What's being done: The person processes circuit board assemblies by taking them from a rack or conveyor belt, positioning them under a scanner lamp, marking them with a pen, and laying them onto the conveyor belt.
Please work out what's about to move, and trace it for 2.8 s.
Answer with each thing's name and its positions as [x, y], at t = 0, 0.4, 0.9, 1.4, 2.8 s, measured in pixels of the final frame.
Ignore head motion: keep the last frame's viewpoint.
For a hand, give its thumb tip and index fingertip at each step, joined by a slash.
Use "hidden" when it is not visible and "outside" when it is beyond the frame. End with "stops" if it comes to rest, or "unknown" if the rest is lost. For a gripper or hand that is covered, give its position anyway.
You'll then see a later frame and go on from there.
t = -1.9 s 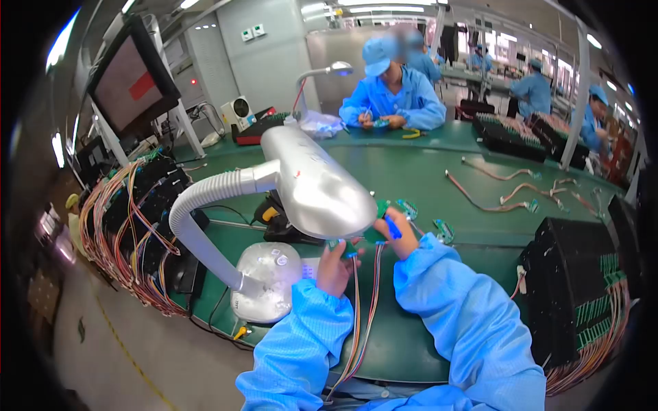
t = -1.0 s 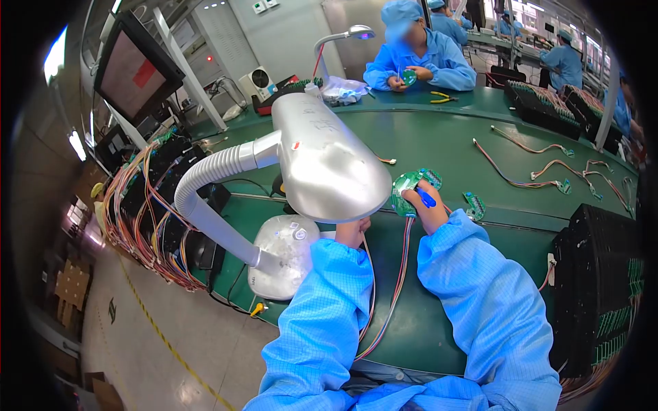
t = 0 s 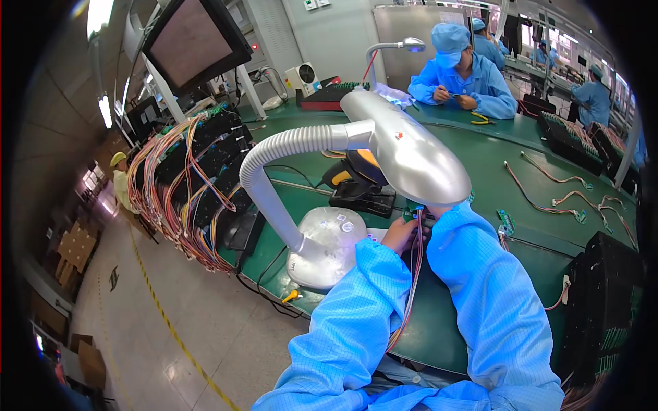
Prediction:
blue pen: [454, 205] [451, 208] [448, 211] [488, 243] [496, 165]
green circuit board with wires: [411, 215] [417, 212] [416, 211] [461, 165] [306, 153]
green circuit board with wires: [445, 214] [444, 215] [443, 215] [471, 173] [334, 150]
left hand: [418, 218]/[422, 217] [421, 219]/[425, 219] [419, 210]/[425, 209] [456, 175]/[455, 174] [483, 157]/[473, 148]
right hand: [414, 179]/[415, 176] [411, 176]/[413, 172] [433, 205]/[435, 202] [466, 236]/[456, 243] [496, 160]/[499, 162]

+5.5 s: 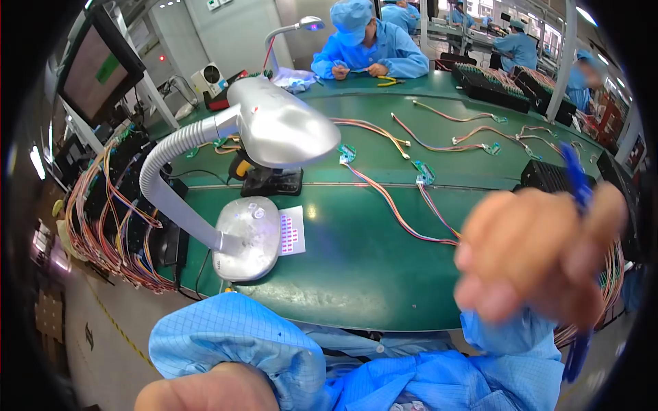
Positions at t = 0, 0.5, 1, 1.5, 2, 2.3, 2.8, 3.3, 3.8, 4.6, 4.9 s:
blue pen: [581, 206] [452, 185] [425, 182] [413, 181] [424, 151] [438, 141] [414, 148] [389, 157] [363, 167] [385, 164] [387, 164]
green circuit board with wires: [347, 154] [347, 154] [347, 154] [341, 150] [330, 134] [341, 163] [307, 197] [305, 199] [315, 171] stops
green circuit board with wires: [424, 173] [424, 173] [424, 173] [418, 166] [426, 168] [410, 158] [334, 170] [333, 167] [356, 180] [375, 172] [377, 173]

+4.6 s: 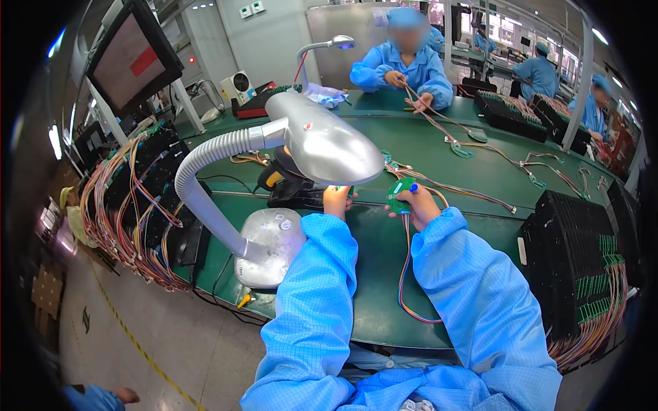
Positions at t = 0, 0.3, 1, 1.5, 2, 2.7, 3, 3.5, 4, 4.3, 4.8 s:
blue pen: [413, 188] [414, 188] [417, 188] [440, 173] [427, 192] [421, 204] [419, 208] [416, 215] [421, 225] [432, 216] [456, 170]
green circuit board with wires: [341, 188] [342, 187] [382, 189] [399, 161] [384, 180] [361, 225] [363, 224] [355, 194] [344, 197] [383, 191] [377, 108]
green circuit board with wires: [401, 195] [402, 196] [405, 183] [414, 165] [403, 192] [358, 193] [360, 194] [402, 215] [403, 222] [416, 200] [392, 114]
left hand: [352, 179]/[350, 183] [351, 178]/[348, 183] [374, 192]/[379, 191] [397, 174]/[403, 173] [383, 194]/[387, 191] [353, 245]/[358, 239] [353, 242]/[359, 239] [351, 203]/[351, 212] [355, 193]/[356, 197] [391, 205]/[397, 201] [400, 122]/[407, 121]
right hand: [399, 194]/[397, 187] [398, 195]/[395, 190] [400, 179]/[403, 177] [414, 162]/[408, 166] [403, 188]/[400, 188] [352, 185]/[356, 183] [354, 184]/[356, 181] [396, 215]/[395, 207] [402, 219]/[400, 211] [417, 196]/[417, 186] [429, 162]/[410, 179]

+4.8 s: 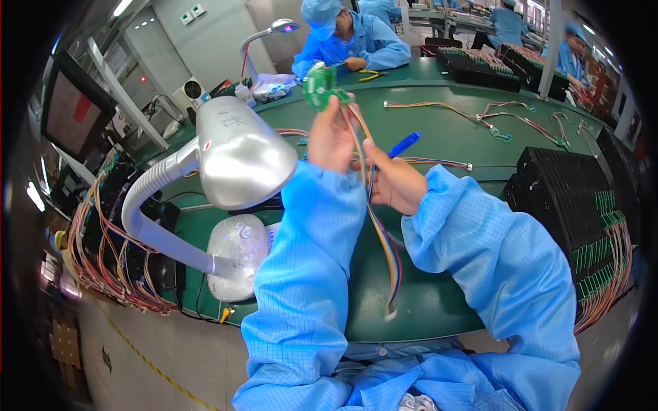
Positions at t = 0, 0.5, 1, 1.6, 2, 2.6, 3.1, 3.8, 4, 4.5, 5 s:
blue pen: [404, 145] [423, 110] [395, 129] [354, 151] [332, 150] [342, 170] [356, 274] [305, 201] [319, 191] [348, 164] hidden
green circuit board with wires: [319, 88] [296, 112] [299, 111] [296, 127] [296, 127] hidden hidden hidden hidden hidden hidden
green circuit board with wires: [331, 92] [301, 112] [304, 111] [304, 123] [304, 123] hidden hidden hidden hidden hidden hidden
green circuit board with wires: hidden hidden hidden hidden [300, 143] [304, 168] [310, 196] [296, 207] [306, 197] [331, 173] hidden
green circuit board with wires: hidden hidden hidden hidden [308, 148] [304, 178] [301, 212] [299, 217] [302, 220] [285, 224] [296, 213]
left hand: [330, 102]/[339, 99] [312, 112]/[311, 113] [314, 112]/[305, 117] [290, 114]/[301, 117] [317, 183]/[329, 194] [297, 190]/[323, 190] [304, 213]/[312, 211] [307, 217]/[304, 209] [289, 212]/[300, 206] [255, 211]/[285, 201] [288, 221]/[297, 213]
right hand: [368, 143]/[351, 165] [413, 112]/[417, 114] [396, 119]/[395, 118] [349, 147]/[355, 139] [337, 144]/[337, 139] [334, 157]/[338, 151] [340, 266]/[345, 257] [292, 198]/[306, 185] [306, 186]/[320, 175] [320, 172]/[315, 163] [305, 168]/[303, 164]

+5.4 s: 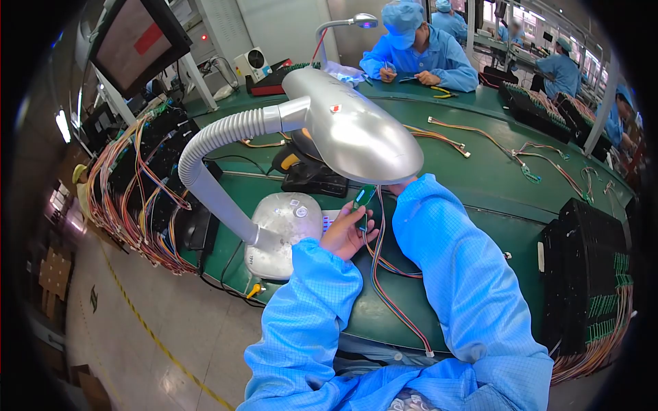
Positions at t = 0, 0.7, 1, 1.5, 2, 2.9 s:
green circuit board with wires: [362, 202] [361, 189] hidden hidden hidden [405, 193]
left hand: [363, 209]/[361, 203] [372, 181]/[365, 176] [375, 172]/[371, 170] [381, 171]/[374, 170] [385, 174]/[376, 169] [398, 196]/[407, 189]
right hand: [374, 157]/[368, 155] [424, 186]/[413, 175] [427, 188]/[414, 176] [427, 188]/[414, 177] [428, 189]/[414, 176] [418, 169]/[412, 163]

